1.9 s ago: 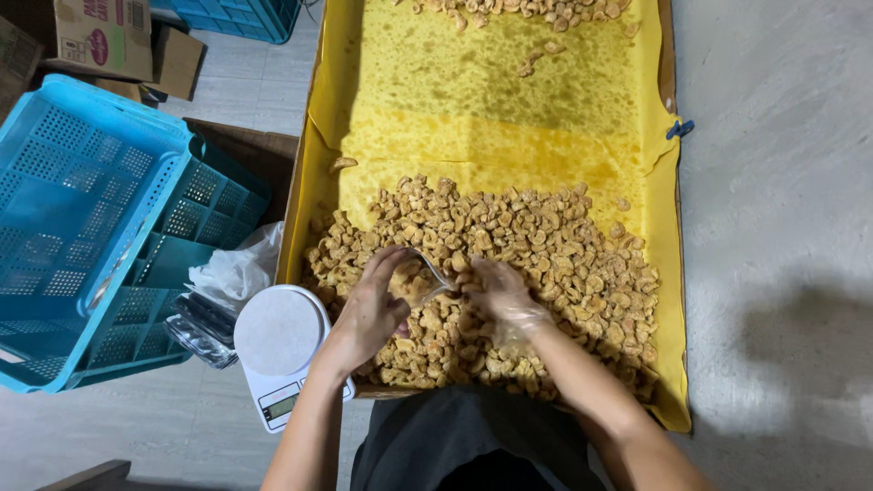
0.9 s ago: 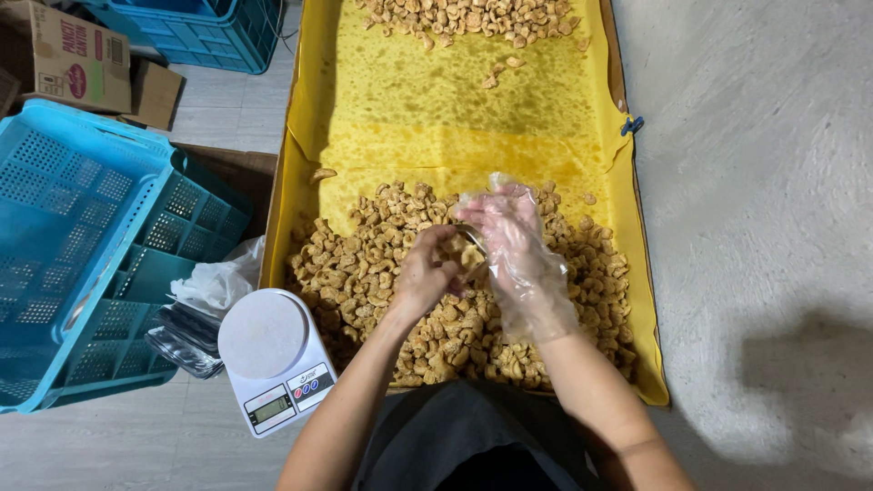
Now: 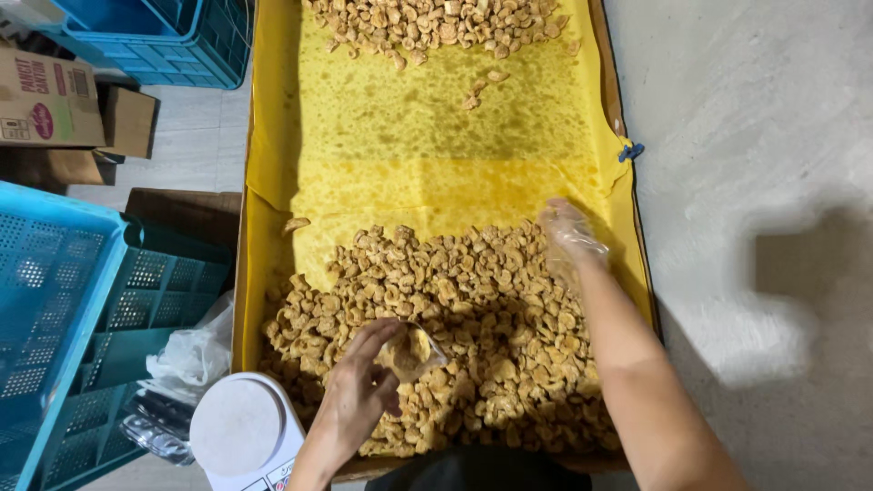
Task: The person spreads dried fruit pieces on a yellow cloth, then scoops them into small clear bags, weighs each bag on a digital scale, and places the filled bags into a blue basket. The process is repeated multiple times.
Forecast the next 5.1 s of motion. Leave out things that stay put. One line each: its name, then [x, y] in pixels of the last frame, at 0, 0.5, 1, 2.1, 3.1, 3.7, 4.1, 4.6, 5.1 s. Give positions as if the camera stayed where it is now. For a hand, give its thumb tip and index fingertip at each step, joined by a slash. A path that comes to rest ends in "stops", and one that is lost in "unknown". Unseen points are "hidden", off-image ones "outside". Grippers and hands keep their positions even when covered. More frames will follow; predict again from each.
clear plastic pouch: [409, 352] [416, 346] [409, 369] [413, 378] [274, 437] [165, 490] outside [180, 478] [308, 346]
left hand: [394, 379]/[406, 322] [394, 378]/[410, 320] [392, 403]/[402, 340] [388, 397]/[398, 348] [239, 474]/[237, 419] outside/[92, 490] outside [164, 476]/[160, 466] [223, 336]/[227, 339]
right hand: [545, 217]/[548, 208] [504, 281]/[499, 279] [582, 229]/[580, 210] [476, 327]/[460, 300] [458, 371]/[455, 349] [461, 375]/[454, 352] [457, 367]/[452, 345] [425, 405]/[419, 375] [398, 381]/[370, 336]

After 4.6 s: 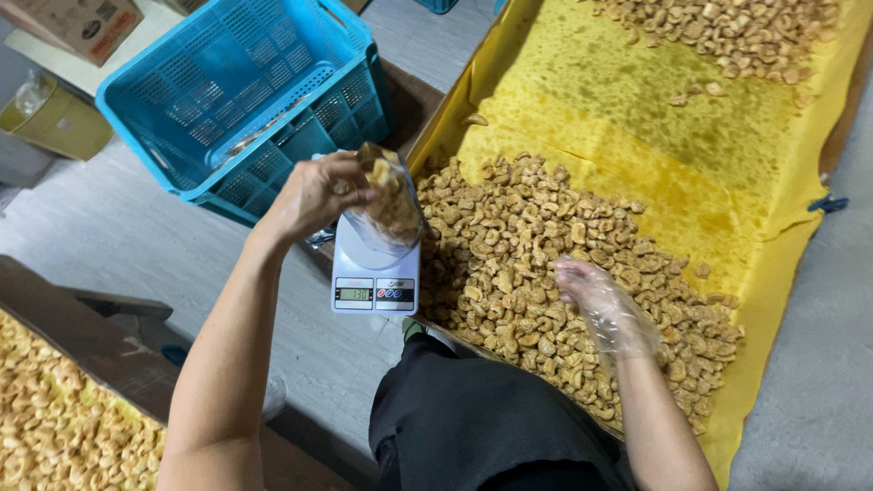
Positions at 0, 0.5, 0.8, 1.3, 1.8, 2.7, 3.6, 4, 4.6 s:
clear plastic pouch: [386, 202] [547, 152] [556, 170] [549, 195] [534, 209] [502, 202] [491, 210] [499, 217] [493, 225]
left hand: [376, 194]/[370, 191] [520, 94]/[508, 105] [563, 122]/[550, 127] [535, 141]/[563, 131] [517, 193]/[518, 202] [485, 199]/[486, 202] [473, 205]/[489, 179] [479, 211]/[501, 187] [496, 216]/[499, 203]
right hand: [557, 280]/[553, 263] [587, 223]/[554, 197] [568, 236]/[548, 229] [574, 249]/[556, 235] [569, 256]/[552, 237] [545, 254]/[538, 246] [524, 253]/[528, 257] [556, 200]/[547, 191] [503, 196]/[517, 196]

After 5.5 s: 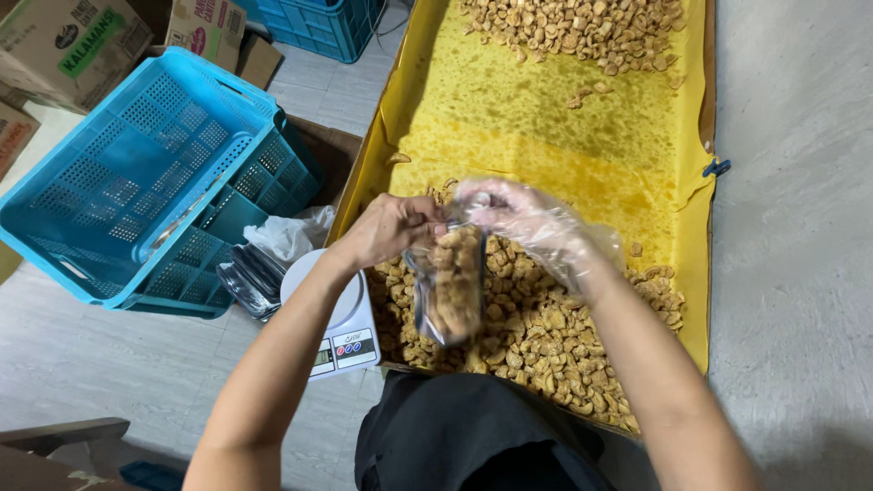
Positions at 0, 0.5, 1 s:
clear plastic pouch: [450, 277] [474, 332] [484, 338]
left hand: [439, 229]/[431, 237] [464, 270]/[466, 276] [499, 274]/[490, 270]
right hand: [472, 224]/[460, 201] [553, 281]/[488, 263] [638, 304]/[526, 264]

